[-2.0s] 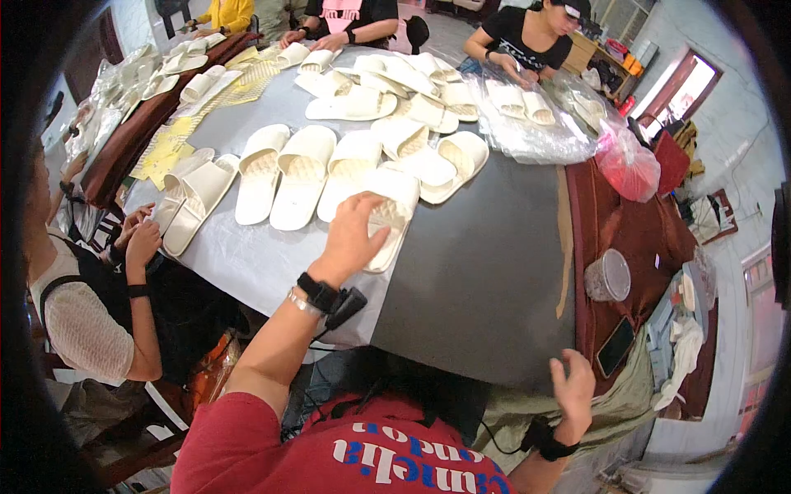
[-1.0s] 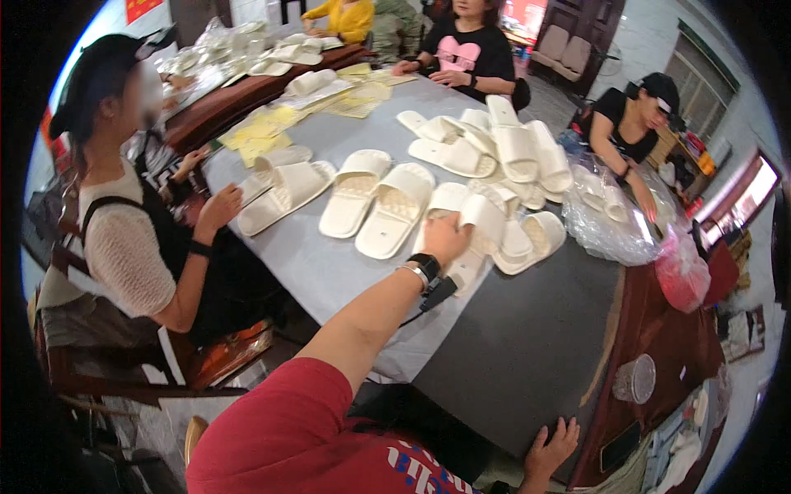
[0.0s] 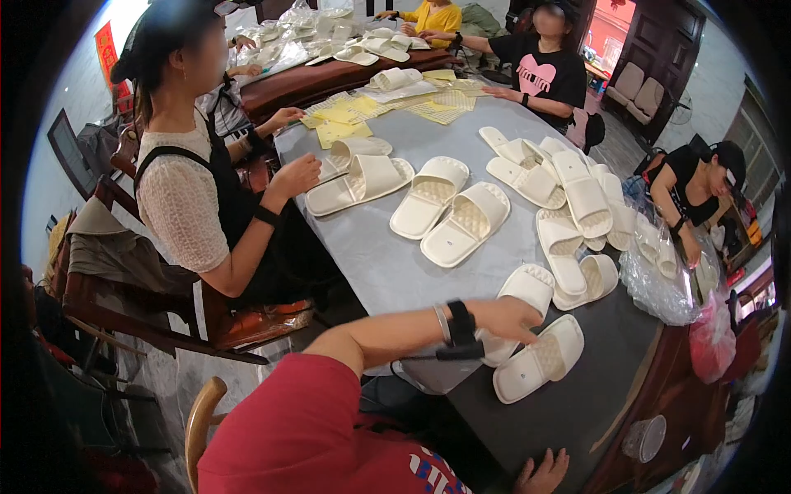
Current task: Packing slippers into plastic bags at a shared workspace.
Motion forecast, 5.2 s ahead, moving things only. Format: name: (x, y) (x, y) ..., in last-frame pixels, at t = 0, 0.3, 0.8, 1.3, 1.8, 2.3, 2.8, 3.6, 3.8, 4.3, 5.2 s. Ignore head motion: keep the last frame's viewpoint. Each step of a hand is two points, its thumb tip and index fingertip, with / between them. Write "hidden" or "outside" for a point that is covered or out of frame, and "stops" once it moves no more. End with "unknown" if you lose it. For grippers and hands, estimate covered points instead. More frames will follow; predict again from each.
left hand: (535, 342)/(536, 329) (463, 109)/(468, 113) (300, 31)/(302, 35) (286, 52)/(290, 62) (278, 71)/(280, 76) (294, 74)/(293, 80) (309, 82)/(302, 84) (310, 72)/(307, 81) (311, 73)/(308, 82) (304, 77)/(303, 85) (294, 71)/(294, 84)
right hand: (531, 460)/(552, 450) (488, 456)/(522, 432) (479, 455)/(516, 421) (502, 442)/(518, 421) unknown

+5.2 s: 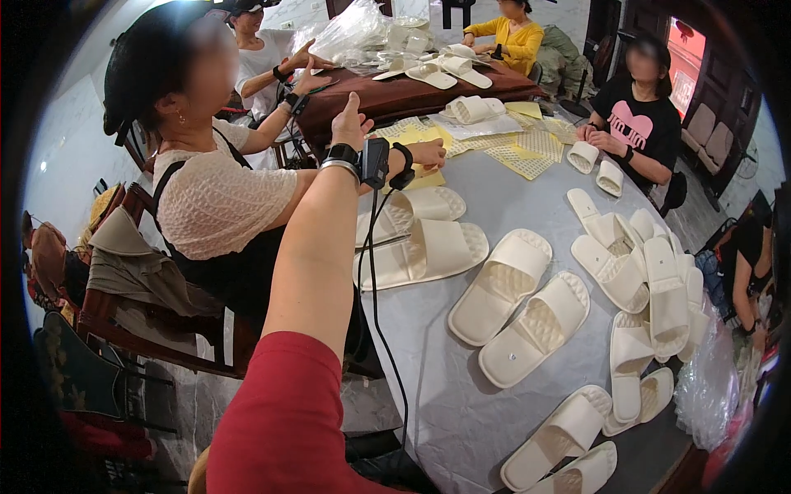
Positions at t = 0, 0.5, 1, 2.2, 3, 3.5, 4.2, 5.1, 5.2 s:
stack of clear plastic bags: (346, 35) (346, 35) (346, 35) (465, 89) (688, 481) hidden outside stops
left hand: (353, 91)/(355, 105) (347, 86)/(352, 104) (346, 85)/(351, 103) (400, 77)/(434, 91) (719, 354)/(711, 340) unknown

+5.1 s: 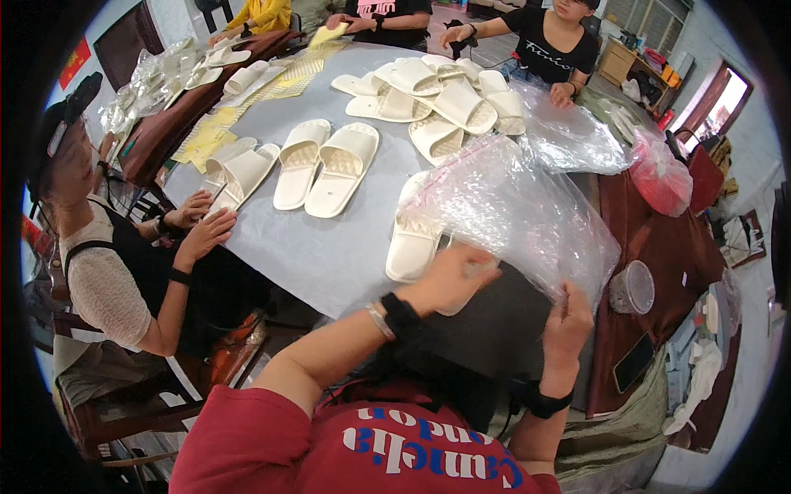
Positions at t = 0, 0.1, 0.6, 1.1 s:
white slide slipper: (414, 228) (410, 214) (406, 203) (314, 168)
white slide slipper: (462, 279) (462, 279) (449, 273) (351, 202)
stack of clear plastic bags: (517, 220) (519, 220) (502, 233) (492, 263)
left hand: (493, 274)/(486, 260) (457, 252)/(442, 234) (427, 220)/(412, 198) (324, 190)/(324, 170)
right hand: (562, 300)/(565, 280) (568, 299)/(570, 279) (565, 329)/(568, 306) (518, 357)/(521, 336)

